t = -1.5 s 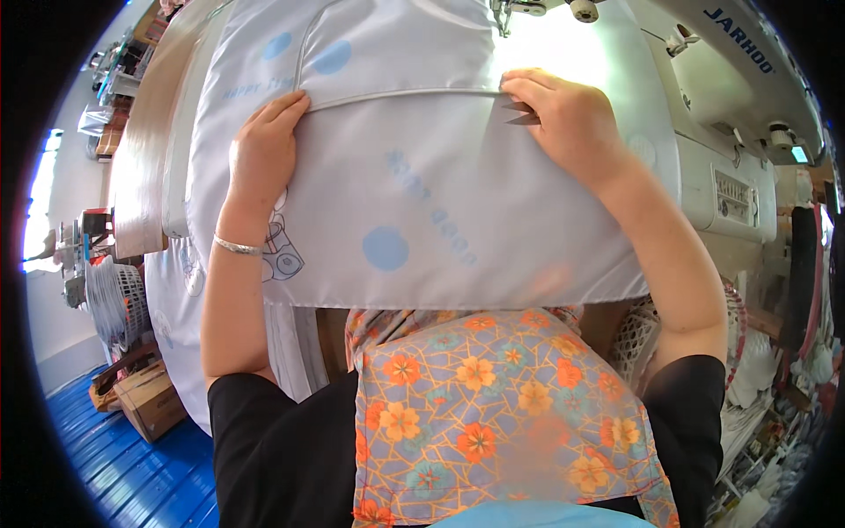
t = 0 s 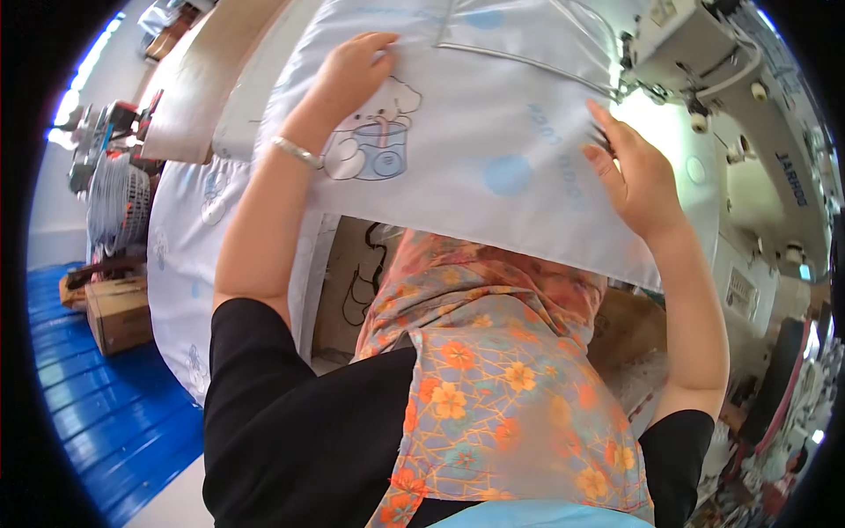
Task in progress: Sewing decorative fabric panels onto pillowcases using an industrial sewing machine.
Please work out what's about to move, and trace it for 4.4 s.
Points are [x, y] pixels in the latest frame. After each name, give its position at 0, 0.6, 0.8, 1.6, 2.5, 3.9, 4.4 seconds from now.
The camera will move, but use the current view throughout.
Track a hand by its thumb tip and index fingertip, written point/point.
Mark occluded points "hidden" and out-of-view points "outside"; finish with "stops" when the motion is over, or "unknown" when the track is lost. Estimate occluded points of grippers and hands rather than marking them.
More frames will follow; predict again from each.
white puppy-print fabric cover with sewn clear pocket: [482, 125] [474, 121] [472, 113] [451, 42] hidden hidden hidden
white puppy-print fabric cover without pocket: [188, 264] [188, 264] [188, 264] [188, 264] [188, 264] [413, 165] [538, 177]
small metal thread snips: [601, 139] [457, 48] [471, 58] [688, 176] hidden [581, 232] [676, 290]
left hand: [394, 57]/[393, 37] [427, 45]/[421, 45] [419, 44]/[415, 46] [503, 177]/[513, 157] [356, 229]/[351, 208] [573, 101]/[581, 81] [473, 65]/[478, 43]
right hand: [601, 138]/[595, 105] [448, 55]/[463, 45] [477, 74]/[487, 62] [674, 170]/[674, 157] [690, 173]/[686, 160] [591, 225]/[581, 206] [663, 276]/[670, 268]

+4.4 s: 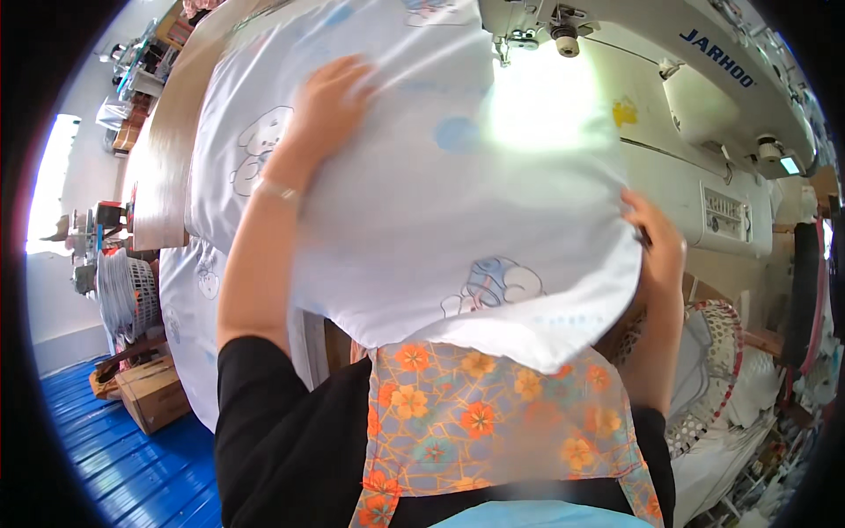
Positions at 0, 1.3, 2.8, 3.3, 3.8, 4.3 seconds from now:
white puppy-print fabric cover without pocket: [416, 178] [452, 165] [407, 215] stops
clear pocket panel with gray trim: hidden hidden hidden hidden [723, 321] [461, 196]
small metal thread snips: [642, 236] [660, 273] hidden hidden hidden [541, 213]
left hand: [366, 90]/[366, 67] [222, 146]/[210, 139] [663, 494]/[695, 490] [652, 496]/[675, 494] [598, 375]/[642, 329] [369, 162]/[373, 140]
right hand: [622, 226]/[629, 215] [642, 259]/[652, 255] [693, 338]/[696, 327] [653, 333]/[663, 322] [737, 322]/[743, 320] [553, 214]/[523, 182]

